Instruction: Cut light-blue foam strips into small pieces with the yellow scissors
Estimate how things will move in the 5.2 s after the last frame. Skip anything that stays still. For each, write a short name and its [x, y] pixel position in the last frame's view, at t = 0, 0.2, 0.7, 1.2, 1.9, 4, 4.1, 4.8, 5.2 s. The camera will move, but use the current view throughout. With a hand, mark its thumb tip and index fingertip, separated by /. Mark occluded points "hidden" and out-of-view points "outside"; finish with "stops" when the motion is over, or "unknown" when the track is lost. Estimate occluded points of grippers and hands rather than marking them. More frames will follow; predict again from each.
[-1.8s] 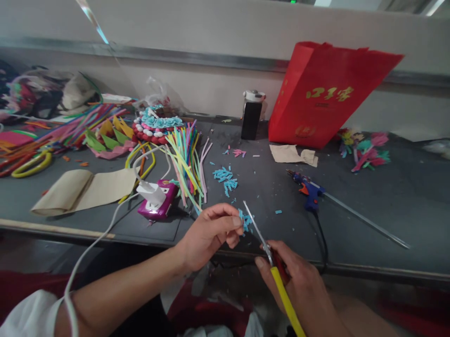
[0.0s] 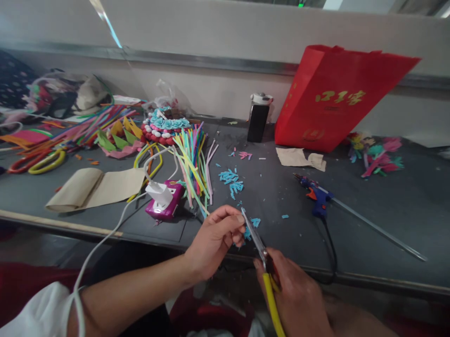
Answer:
yellow-handled scissors: [265, 265] [266, 266] [282, 282] outside outside hidden hidden [285, 224] [268, 219]
small light-blue foam piece: [243, 212] [243, 213] [244, 230] [246, 327] outside hidden hidden hidden hidden
left hand: [245, 218]/[240, 222] [245, 219]/[240, 223] [244, 239]/[239, 239] outside outside [250, 212]/[252, 211] [250, 211]/[252, 208] [246, 191]/[245, 188] [241, 184]/[237, 185]
right hand: [261, 265]/[262, 257] [261, 265]/[259, 261] [268, 278]/[268, 282] outside outside unknown

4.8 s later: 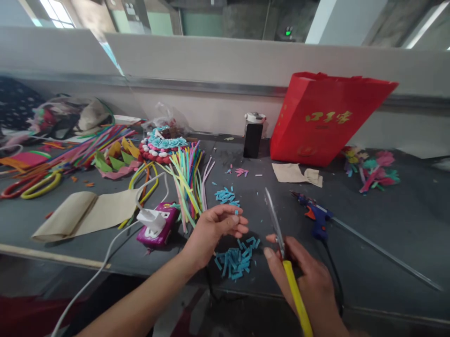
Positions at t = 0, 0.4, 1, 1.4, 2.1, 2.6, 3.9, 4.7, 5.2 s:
yellow-handled scissors: [284, 255] [267, 246] [263, 250] [263, 250] [271, 253] [277, 289] [281, 267] [266, 261] [267, 263]
small light-blue foam piece: [236, 213] [234, 205] [234, 209] [235, 211] [234, 212] [257, 266] [261, 258] [236, 220] [234, 218]
left hand: [242, 217]/[242, 213] [236, 210]/[233, 211] [236, 214]/[236, 217] [238, 216]/[237, 221] [237, 218]/[234, 218] [254, 275]/[256, 276] [255, 262]/[260, 267] [241, 228]/[239, 229] [241, 228]/[235, 233]
right hand: [268, 251]/[267, 244] [266, 250]/[265, 233] [265, 254]/[262, 238] [268, 255]/[263, 239] [269, 255]/[268, 244] [267, 274]/[258, 262] [269, 261]/[264, 262] [263, 262]/[262, 249] [270, 265]/[264, 253]

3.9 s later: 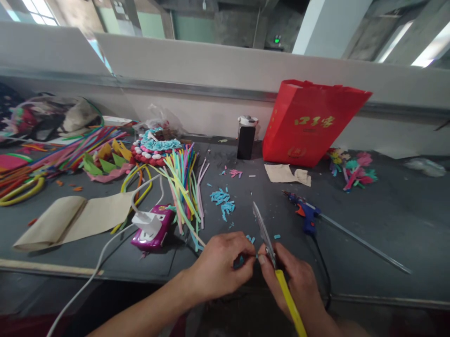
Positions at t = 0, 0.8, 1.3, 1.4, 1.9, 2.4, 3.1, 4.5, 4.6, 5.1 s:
yellow-handled scissors: [275, 262] [261, 258] [262, 260] [262, 260] [268, 257] [277, 267] [289, 266] [259, 256] stops
small light-blue foam piece: [257, 256] [233, 220] [230, 217] [230, 218] [232, 220] [255, 258] [260, 261] [233, 220] stops
left hand: [251, 259]/[256, 264] [238, 226]/[235, 228] [237, 226]/[232, 232] [237, 227]/[231, 232] [237, 229]/[231, 231] [248, 265]/[250, 268] [260, 255]/[257, 264] [235, 225]/[230, 231] stops
right hand: [264, 258]/[259, 259] [259, 259]/[257, 247] [265, 262]/[259, 251] [265, 263]/[259, 250] [263, 256]/[262, 249] [260, 265]/[258, 263] [270, 259]/[265, 265] [267, 260]/[260, 249] stops

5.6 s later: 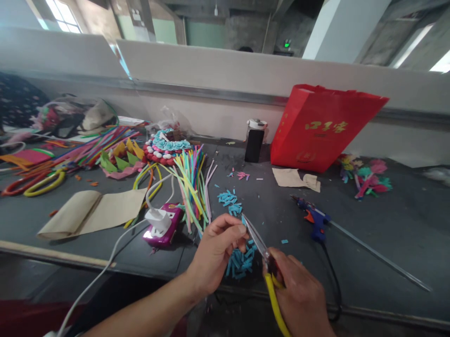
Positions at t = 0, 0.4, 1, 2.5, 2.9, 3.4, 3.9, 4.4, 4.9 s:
yellow-handled scissors: [269, 263] [286, 261] [326, 269] [293, 264] [287, 267] [277, 263] [278, 265] stops
left hand: [246, 227]/[242, 231] [240, 219]/[236, 223] [249, 234]/[253, 233] [267, 257]/[271, 263] [259, 230]/[255, 231] [258, 230]/[254, 231] [258, 233]/[254, 234] stops
right hand: [277, 264]/[267, 255] [277, 257]/[278, 250] [306, 263]/[304, 256] [278, 255]/[273, 253] [278, 259]/[277, 247] [278, 264]/[272, 252] [282, 268]/[275, 255] [275, 265]/[273, 255] [280, 268]/[274, 257]

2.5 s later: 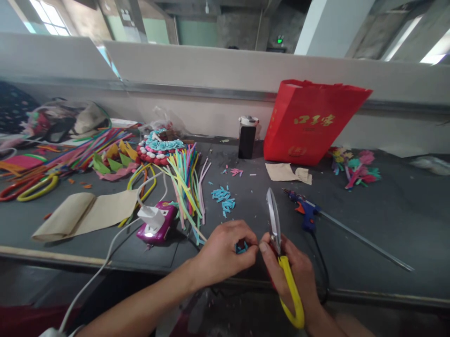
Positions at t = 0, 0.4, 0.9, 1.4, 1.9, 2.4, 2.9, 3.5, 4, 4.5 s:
yellow-handled scissors: [279, 252] [274, 255] [266, 253] [267, 254] [267, 255] [267, 256] [266, 257] [265, 257] [280, 260] [278, 258]
small light-blue foam piece: hidden [241, 214] [240, 214] [240, 216] [238, 215] [239, 216] [239, 217] [238, 216] [255, 254] [255, 256]
left hand: [255, 247]/[259, 252] [245, 221]/[243, 223] [244, 222]/[241, 222] [244, 224]/[241, 226] [242, 223]/[239, 224] [243, 225]/[239, 226] [243, 225]/[239, 226] [242, 224]/[238, 226] [247, 248]/[249, 254] [251, 256]/[251, 262]
right hand: [264, 245]/[261, 243] [266, 249]/[265, 238] [268, 254]/[262, 243] [271, 257]/[264, 246] [265, 255]/[263, 246] [269, 257]/[263, 248] [269, 259]/[262, 249] [267, 259]/[262, 250] [262, 259]/[262, 253] [262, 254]/[260, 252]

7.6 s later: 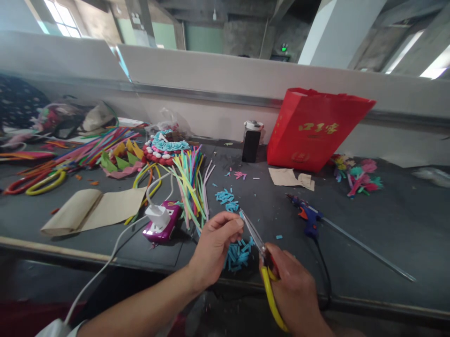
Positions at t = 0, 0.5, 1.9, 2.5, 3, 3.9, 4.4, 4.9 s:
yellow-handled scissors: [264, 256] [265, 255] [283, 259] [285, 264] [267, 259] [264, 261] [282, 256] [311, 255]
small light-blue foam piece: [242, 214] [240, 213] hidden hidden [241, 214] [241, 215] [232, 208] hidden
left hand: [244, 221]/[241, 225] [242, 219]/[240, 223] [260, 261]/[255, 267] [263, 263]/[260, 267] [242, 220]/[240, 223] [242, 221]/[240, 224] [236, 208]/[234, 208] [225, 201]/[224, 202]
right hand: [270, 259]/[263, 252] [267, 255]/[263, 248] [266, 256]/[266, 266] [267, 259]/[266, 266] [260, 257]/[264, 246] [260, 260]/[259, 253] [268, 252]/[271, 252] [292, 251]/[289, 247]

